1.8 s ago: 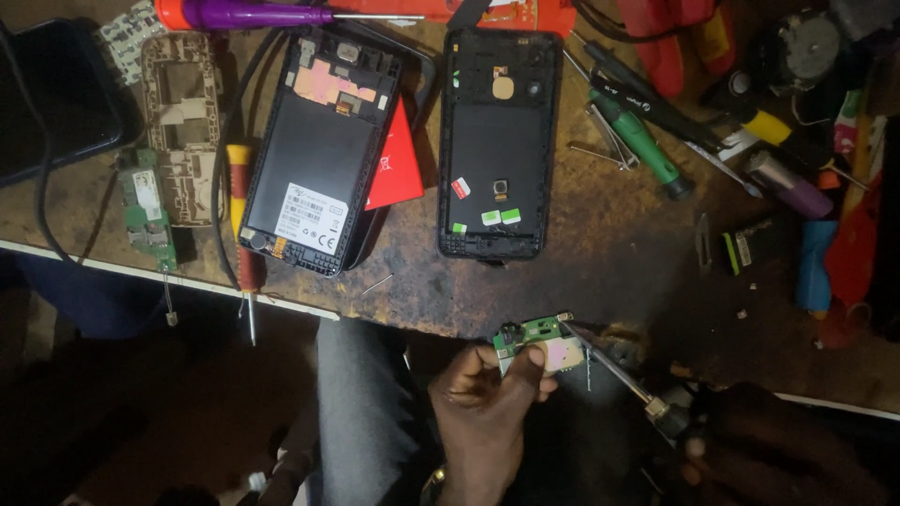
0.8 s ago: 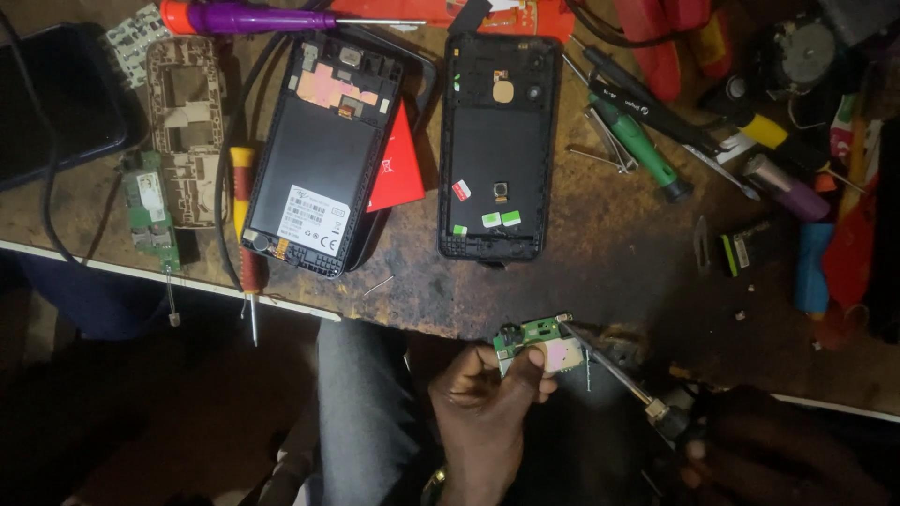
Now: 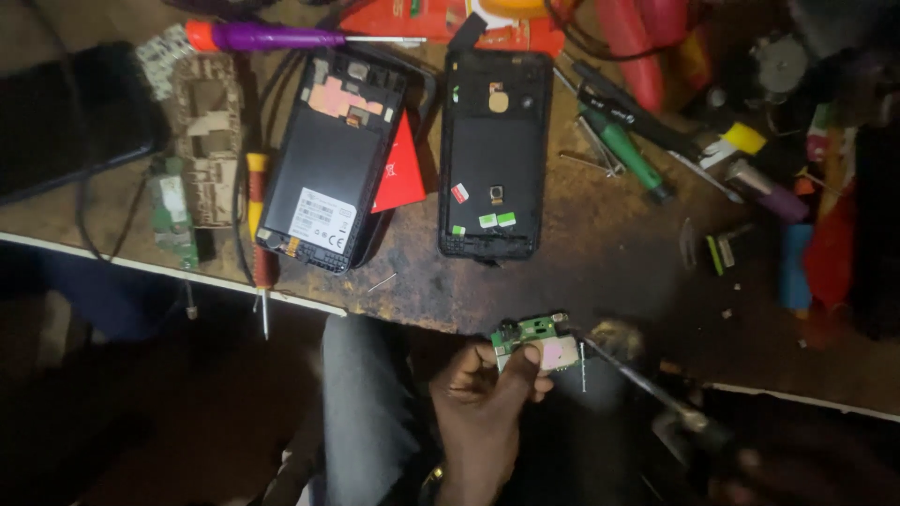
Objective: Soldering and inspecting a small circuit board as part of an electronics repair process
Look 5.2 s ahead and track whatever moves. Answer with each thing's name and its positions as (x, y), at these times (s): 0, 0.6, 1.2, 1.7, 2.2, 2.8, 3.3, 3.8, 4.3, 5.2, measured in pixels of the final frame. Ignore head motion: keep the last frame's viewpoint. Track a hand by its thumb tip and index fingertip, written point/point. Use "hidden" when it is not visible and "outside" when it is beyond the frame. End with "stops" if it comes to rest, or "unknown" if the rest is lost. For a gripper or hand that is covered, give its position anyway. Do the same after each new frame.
small green circuit board with pink sticker: (537, 342) (429, 392) (362, 436) (300, 501) outside (182, 402) (281, 475) (374, 476) (316, 452) (326, 464)
left hand: (529, 347)/(522, 370) (421, 411)/(421, 409) (316, 427)/(355, 467) outside outside (161, 413)/(162, 377) (272, 479)/(272, 473) (359, 470)/(359, 456) (294, 457)/(319, 426) (308, 464)/(315, 453)

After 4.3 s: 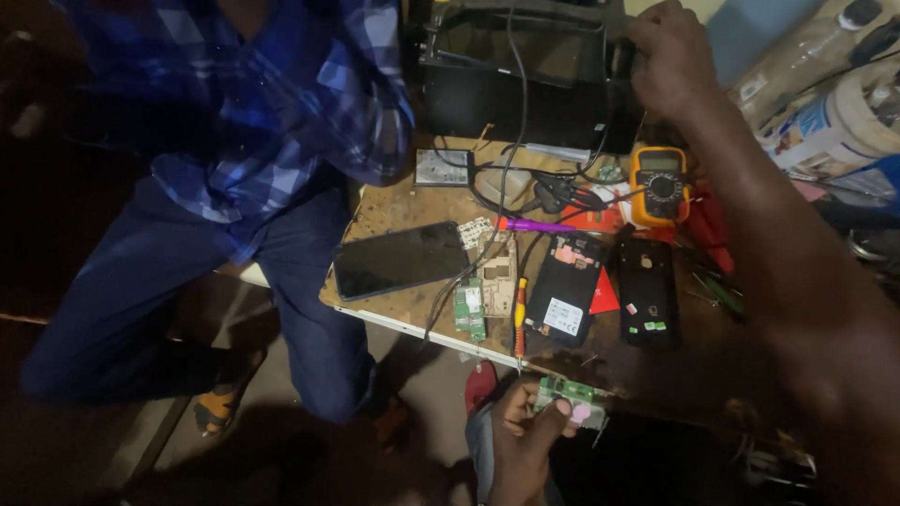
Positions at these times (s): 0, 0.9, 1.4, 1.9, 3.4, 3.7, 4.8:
black keypad phone: (620, 35) (619, 52) (602, 46) (600, 55) (601, 48) (597, 53) (597, 58)
right hand: (647, 58)/(627, 33) (613, 80)/(639, 80) (599, 69)/(648, 57) (605, 90)/(639, 68) (598, 79)/(634, 69) (611, 100)/(645, 97) (622, 96)/(634, 113)

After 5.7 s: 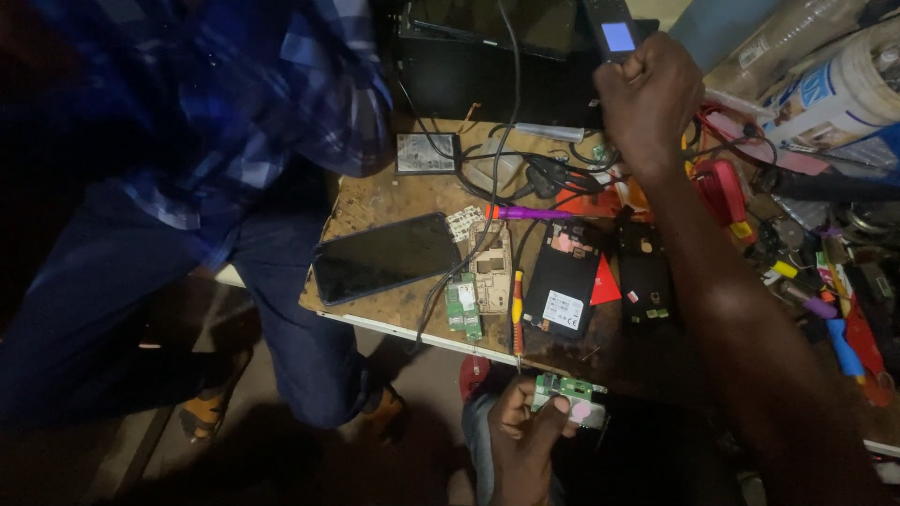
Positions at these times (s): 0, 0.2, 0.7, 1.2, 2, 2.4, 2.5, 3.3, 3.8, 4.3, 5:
small green circuit board with pink sticker: (570, 399) (571, 401) (570, 401) (571, 400) (572, 400) (571, 401) (569, 402) (600, 273) (764, 30) (829, 28) (652, 121)
black keypad phone: (613, 27) (616, 25) (618, 23) (614, 26) (612, 29) (612, 28) (607, 27) (650, 119) (779, 180) (821, 185) (674, 238)
left hand: (561, 396)/(564, 388) (563, 396)/(565, 390) (563, 394)/(553, 395) (562, 396)/(564, 387) (564, 395)/(561, 388) (563, 396)/(560, 389) (560, 395)/(557, 389) (596, 281)/(574, 248) (751, 55)/(728, 54) (823, 50)/(773, 65) (643, 134)/(622, 139)
right hand: (619, 62)/(636, 89) (615, 73)/(630, 88) (610, 65)/(623, 89) (616, 66)/(628, 91) (616, 64)/(629, 92) (604, 65)/(633, 89) (624, 46)/(657, 64) (672, 169)/(670, 157) (736, 253)/(683, 293) (741, 277)/(687, 301) (663, 257)/(636, 247)

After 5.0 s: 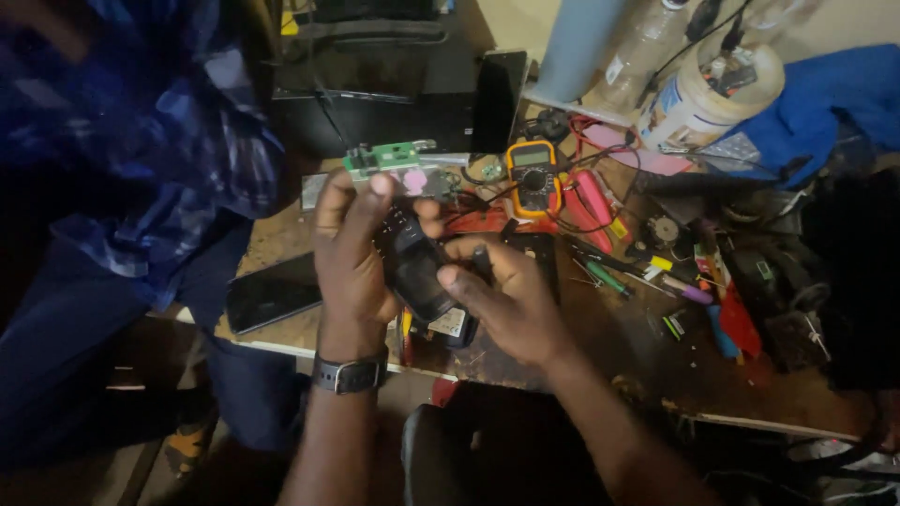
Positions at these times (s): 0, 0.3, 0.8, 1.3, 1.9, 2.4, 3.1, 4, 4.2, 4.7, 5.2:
small green circuit board with pink sticker: (395, 169) (284, 207) (408, 394) (461, 427) (458, 382) (462, 428) (433, 476) (445, 473) (449, 471) (453, 467) (463, 460)
black keypad phone: (413, 261) (443, 167) (452, 69) (444, 78) stops
black charging cable: hidden hidden (486, 176) (491, 194) (499, 252) (483, 337) (503, 327) (532, 338) (542, 345) stops
left hand: (384, 181)/(379, 184) (276, 231)/(273, 223) (402, 402)/(400, 403) (457, 432)/(450, 437) (448, 392)/(443, 394) (463, 433)/(452, 409) (476, 501)/(442, 475) outside/(454, 462) outside/(459, 461) (493, 495)/(467, 459) (496, 481)/(479, 454)
right hand: (445, 274)/(440, 266) (486, 185)/(488, 184) (487, 75)/(495, 108) (528, 100)/(532, 104) (598, 322)/(590, 296) (537, 440)/(527, 410) (516, 504)/(503, 470) outside/(501, 489) outside/(499, 493) outside/(501, 488) outside/(506, 493)

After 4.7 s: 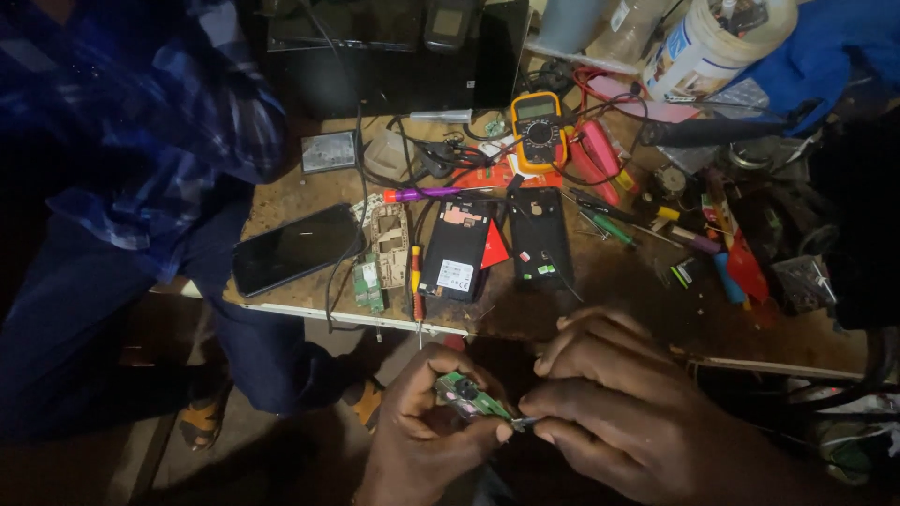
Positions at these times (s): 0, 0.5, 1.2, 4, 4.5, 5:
small green circuit board with pink sticker: (474, 399) (483, 393) (481, 385) hidden (493, 477) (453, 354)
black charging cable: (560, 274) (562, 274) (550, 272) hidden (560, 280) (496, 255)
left hand: (514, 423)/(487, 391) (517, 411)/(499, 387) (520, 402)/(500, 374) unknown

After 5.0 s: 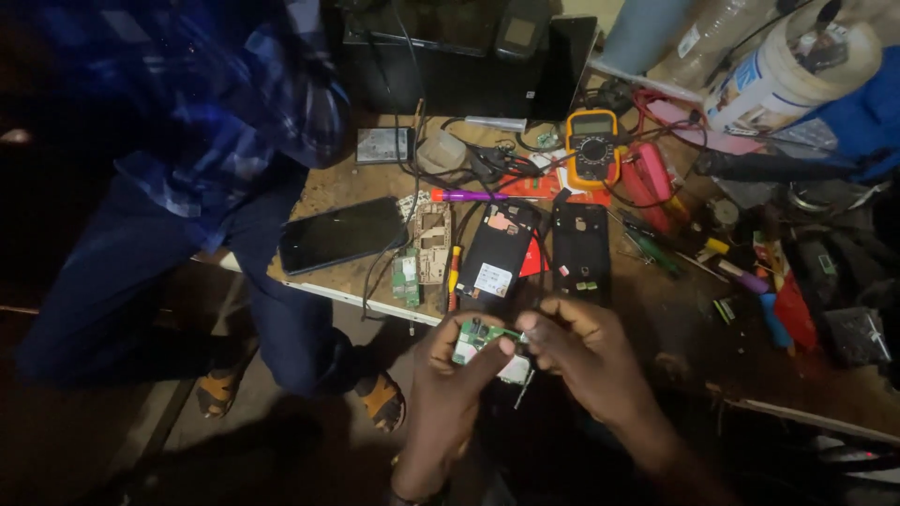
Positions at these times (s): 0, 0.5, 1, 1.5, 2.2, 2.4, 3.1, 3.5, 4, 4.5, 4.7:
small green circuit board with pink sticker: (492, 349) (489, 363) (489, 366) (515, 354) hidden hidden (639, 340) stops
black keypad phone: (520, 27) (520, 27) (520, 27) (520, 27) (520, 27) (520, 27) (545, 20) (535, 243) (477, 301) (487, 310) (488, 309)
black charging cable: (540, 260) (530, 262) (528, 266) (616, 205) (625, 181) (571, 165) (516, 152) (567, 201) (564, 309) (564, 313) (558, 306)
left hand: (512, 339)/(506, 332) (513, 344)/(501, 337) (513, 348)/(505, 351) (513, 332)/(510, 333) (656, 344)/(658, 309) (663, 344)/(654, 318) (532, 297)/(531, 286) (521, 290)/(514, 261) (476, 274)/(488, 279) (486, 281)/(511, 291) (482, 281)/(524, 302)
right hand: (528, 321)/(532, 342) (515, 326)/(515, 346) (512, 320)/(523, 351) (645, 249)/(625, 254) (697, 234)/(680, 212) (663, 93)/(639, 100) (558, 39)/(558, 55) (582, 297)/(589, 276) (542, 380)/(536, 349) (524, 386)/(531, 364) (514, 393)/(518, 375)

